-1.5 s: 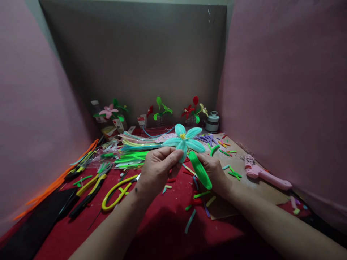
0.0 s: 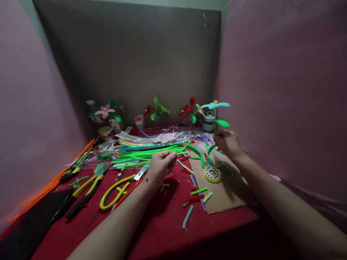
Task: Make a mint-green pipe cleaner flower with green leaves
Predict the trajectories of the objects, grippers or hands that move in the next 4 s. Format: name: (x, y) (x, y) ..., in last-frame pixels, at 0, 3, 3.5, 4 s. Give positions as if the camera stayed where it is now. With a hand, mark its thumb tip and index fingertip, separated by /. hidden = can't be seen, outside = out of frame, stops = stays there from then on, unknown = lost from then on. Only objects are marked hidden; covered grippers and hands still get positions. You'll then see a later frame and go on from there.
mint-green pipe cleaner flower: (215, 107) (211, 128) stops
right hand: (215, 137)/(212, 140) (178, 180)/(177, 184) (180, 180)/(179, 184) (189, 157)/(187, 160)

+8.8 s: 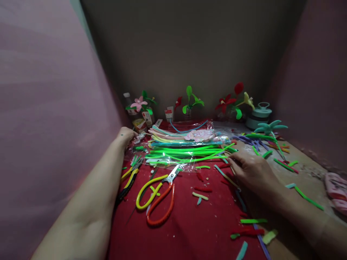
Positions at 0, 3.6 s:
right hand: (229, 159)/(227, 161) (246, 144)/(240, 145)

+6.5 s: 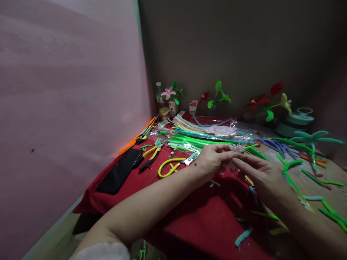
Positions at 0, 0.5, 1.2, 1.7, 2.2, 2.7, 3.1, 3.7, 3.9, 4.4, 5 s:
bundle of pale pink flower stamens: (236, 152) (235, 160) (240, 167) (241, 167) (241, 168) (240, 167) (241, 167) (235, 163) (238, 160) (235, 160) (233, 161)
left hand: (244, 151)/(236, 155) (239, 154)/(235, 151) (241, 156)/(235, 157) (239, 155)/(234, 155) (239, 155)/(234, 152) (238, 155)/(236, 154) (242, 156)/(239, 156) (239, 155)/(235, 158) (242, 160)/(239, 161) (240, 159)/(238, 161) (239, 159)/(235, 164)
right hand: (233, 160)/(230, 160) (233, 162)/(232, 165) (236, 162)/(232, 164) (237, 160)/(230, 165) (238, 161)/(231, 163) (239, 160)/(232, 163) (240, 160)/(232, 165) (237, 162)/(228, 168) (240, 161)/(231, 167) (241, 162)/(232, 168) (240, 159)/(228, 168)

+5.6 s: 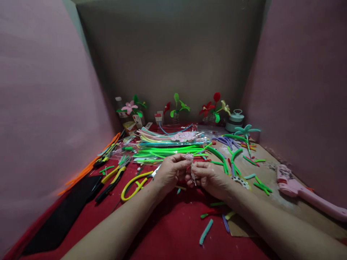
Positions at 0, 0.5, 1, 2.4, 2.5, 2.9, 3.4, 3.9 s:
bundle of pale pink flower stamens: (191, 166) (194, 167) (195, 170) (201, 162) (201, 162) (201, 163) (205, 159) (205, 160)
left hand: (193, 162)/(190, 162) (192, 160)/(190, 154) (190, 158)/(188, 158) (195, 175)/(204, 171) (196, 173)/(201, 172) (199, 177)/(202, 179) (201, 176)/(205, 180) (186, 170)/(188, 170)
right hand: (193, 169)/(189, 172) (194, 164)/(190, 169) (193, 165)/(192, 171) (199, 160)/(199, 160) (198, 160)/(197, 160) (197, 163)/(197, 161) (202, 156)/(202, 155) (204, 155)/(203, 155)

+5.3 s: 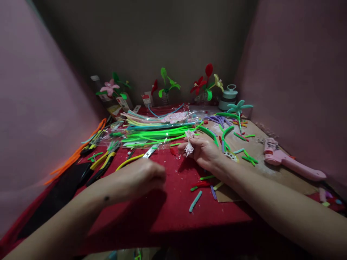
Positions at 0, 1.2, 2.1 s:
left hand: (163, 190)/(159, 199) (182, 160)/(176, 167) (191, 153)/(187, 151)

